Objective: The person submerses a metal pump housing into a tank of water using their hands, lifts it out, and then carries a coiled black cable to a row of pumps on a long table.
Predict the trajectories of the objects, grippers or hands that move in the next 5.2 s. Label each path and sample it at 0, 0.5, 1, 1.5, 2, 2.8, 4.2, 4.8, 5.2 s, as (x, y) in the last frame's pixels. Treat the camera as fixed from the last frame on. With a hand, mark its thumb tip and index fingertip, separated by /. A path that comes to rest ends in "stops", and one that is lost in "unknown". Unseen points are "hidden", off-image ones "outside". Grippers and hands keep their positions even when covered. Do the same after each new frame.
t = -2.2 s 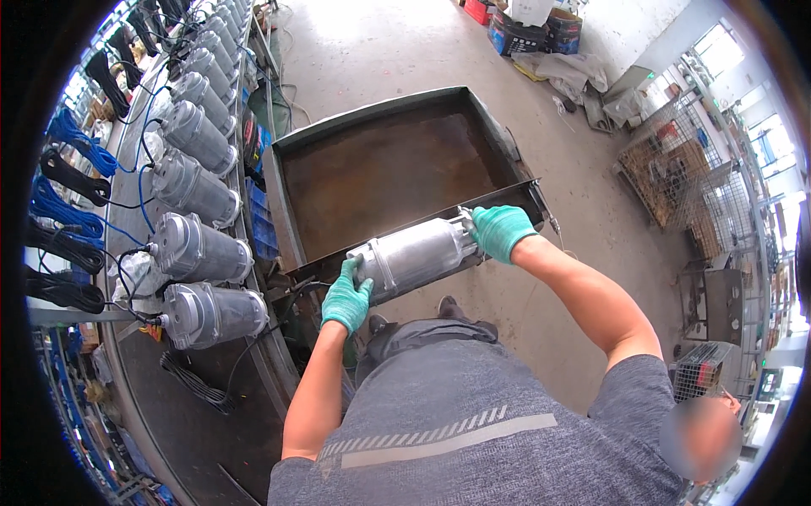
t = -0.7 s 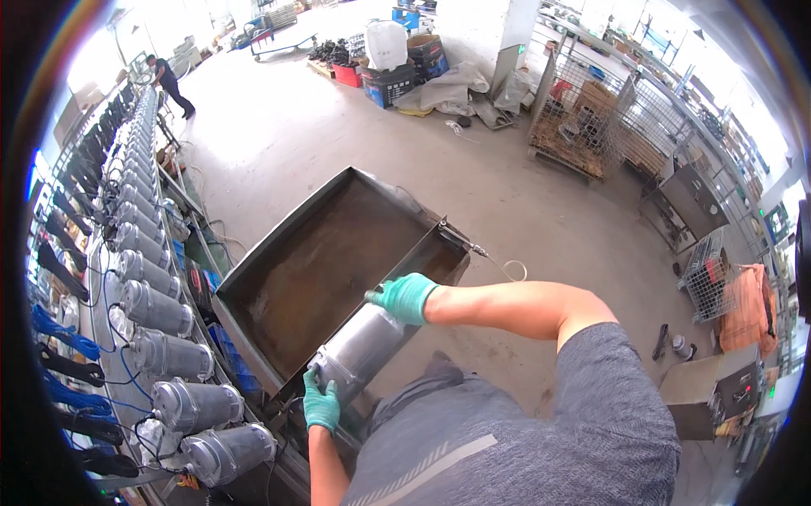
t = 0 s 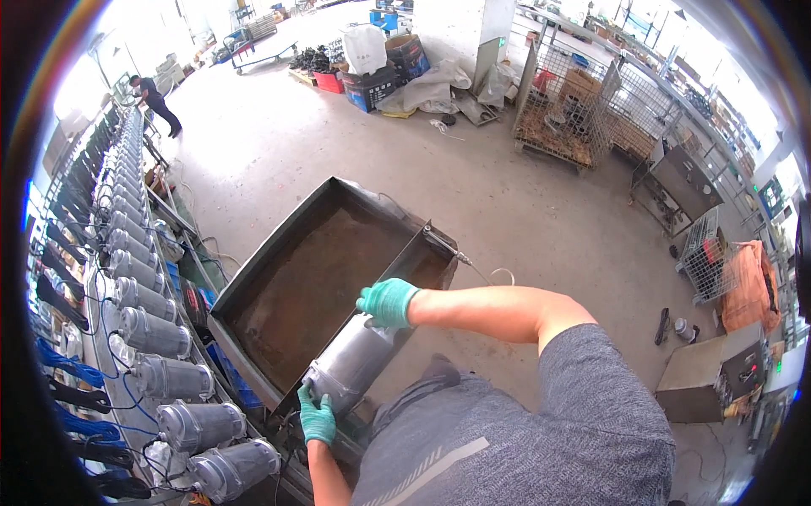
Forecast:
right hand: (369, 321)/(370, 307) (360, 303)/(353, 303) (385, 326)/(375, 315) (386, 328)/(362, 314) (369, 326)/(376, 305) (396, 298)/(397, 271) (382, 312)/(379, 302) (383, 311)/(374, 296) (384, 313)/(374, 297)

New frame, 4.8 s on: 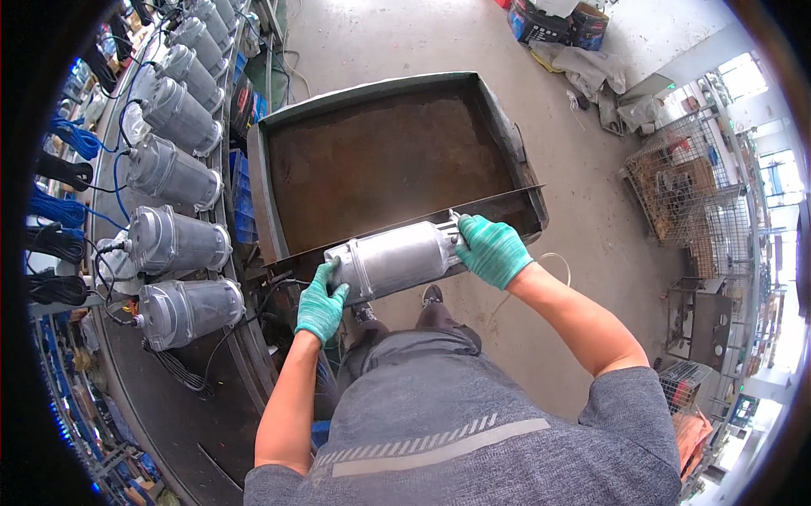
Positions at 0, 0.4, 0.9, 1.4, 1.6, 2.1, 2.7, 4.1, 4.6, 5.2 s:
silver metal pump housing: (395, 259) (394, 260) (396, 261) (397, 258) (392, 261) (401, 258) (404, 254) (412, 249) stops
metal tube fitting with brass tip: (280, 277) (280, 277) (280, 277) (280, 277) (280, 277) (280, 277) (280, 277) (326, 276) (334, 277) (336, 274)
left hand: (345, 286)/(335, 261) (344, 288)/(335, 262) (344, 287)/(334, 260) (338, 285)/(329, 261) (336, 287)/(325, 263) (338, 282)/(324, 258) (313, 300)/(308, 287) (311, 275)/(316, 274) (317, 275)/(324, 280) (327, 285)/(320, 265)
right hand: (461, 240)/(462, 219) (460, 242)/(461, 220) (461, 239)/(463, 222) (537, 222)/(537, 219) (534, 201)/(537, 200) (528, 202)/(526, 181) (458, 228)/(456, 219) stops

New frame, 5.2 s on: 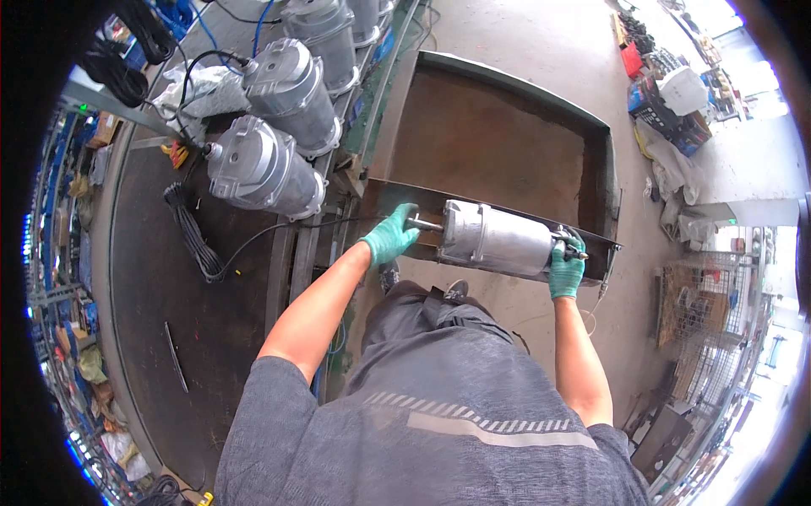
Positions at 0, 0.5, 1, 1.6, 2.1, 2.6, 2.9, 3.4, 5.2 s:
metal tube fitting with brass tip: (424, 224) (426, 225) (419, 225) (418, 225) (420, 225) (412, 224) (406, 223) (409, 223) (390, 219)
left hand: (413, 230)/(414, 208) (420, 230)/(424, 213) (412, 235)/(415, 212) (411, 233)/(414, 215) (418, 223)/(424, 220) (410, 228)/(411, 223) (400, 232)/(404, 208) (411, 206)/(409, 210) (379, 226)/(362, 191)
right hand: (558, 243)/(561, 236) (558, 243)/(559, 236) (557, 243)/(559, 236) (553, 241)/(556, 233) (549, 245)/(555, 235) (546, 243)/(564, 228) (545, 243)/(561, 227) (544, 242)/(560, 229) (597, 281)/(607, 275)

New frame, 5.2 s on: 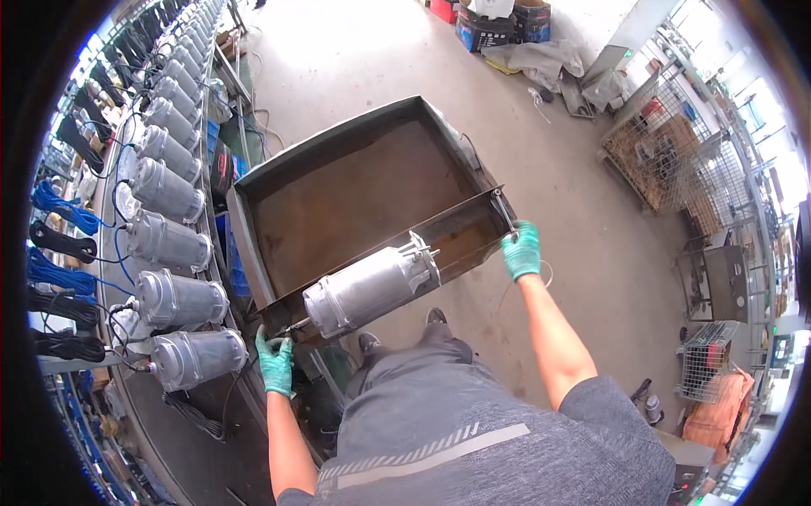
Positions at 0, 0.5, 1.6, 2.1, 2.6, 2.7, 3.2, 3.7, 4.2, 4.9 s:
metal air nozzle with hose: (506, 215) (463, 226) (299, 359) (299, 361) (300, 364) (300, 364) (301, 362) (295, 344) (487, 255) (504, 211)
metal tube fitting with brass tip: (295, 328) (298, 319) (313, 325) (315, 327) (316, 328) (315, 329) (314, 329) (298, 326) stops
left hand: (290, 339)/(264, 322) (309, 323)/(287, 301) (285, 323)/(293, 329) (289, 323)/(297, 329) (290, 321)/(299, 328) (290, 321)/(298, 329) (289, 322)/(297, 328) (249, 320)/(262, 317) (410, 262)/(415, 252) (270, 352)/(260, 340)
right hand: (505, 239)/(512, 224) (461, 256)/(460, 254) (416, 256)/(410, 240) (424, 255)/(412, 248) (425, 255)/(413, 248) (425, 255)/(412, 248) (422, 255)/(410, 249) (440, 270)/(442, 233) (501, 284)/(504, 275) (506, 227)/(510, 218)

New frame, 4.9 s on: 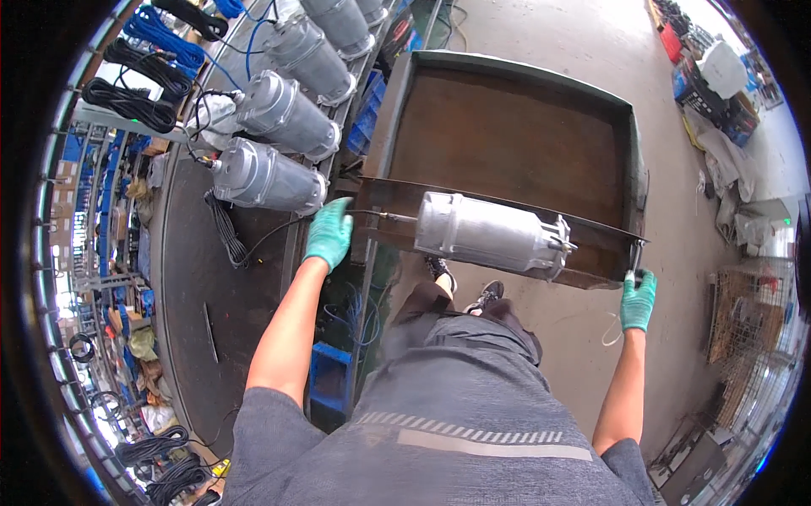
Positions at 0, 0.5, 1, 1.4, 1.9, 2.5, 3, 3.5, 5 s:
silver metal pump housing: (488, 234) (485, 226) (527, 187) (521, 150) (510, 158) (499, 159) stops
coiled black cable: (228, 235) (236, 232) (265, 213) (282, 228) (287, 225) (294, 224) (291, 223) (291, 223) hidden
metal tube fitting with brass tip: (398, 218) (398, 218) (429, 155) (451, 132) (447, 141) (443, 148) (442, 150) (442, 148) (448, 139)
left hand: (347, 217)/(346, 200) (344, 273)/(336, 278) (373, 169)/(389, 186) (421, 152)/(415, 157) (420, 156)/(413, 165) (418, 166)/(409, 174) (417, 164)/(407, 172) (422, 158)/(406, 172) unknown
right hand: (626, 275)/(635, 271) (563, 253)/(552, 247) (638, 210)/(624, 206) (587, 154)/(578, 156) (556, 163)/(553, 153) (556, 168)/(553, 163) (560, 177)/(553, 171) (559, 177)/(552, 172) (607, 195)/(611, 196)

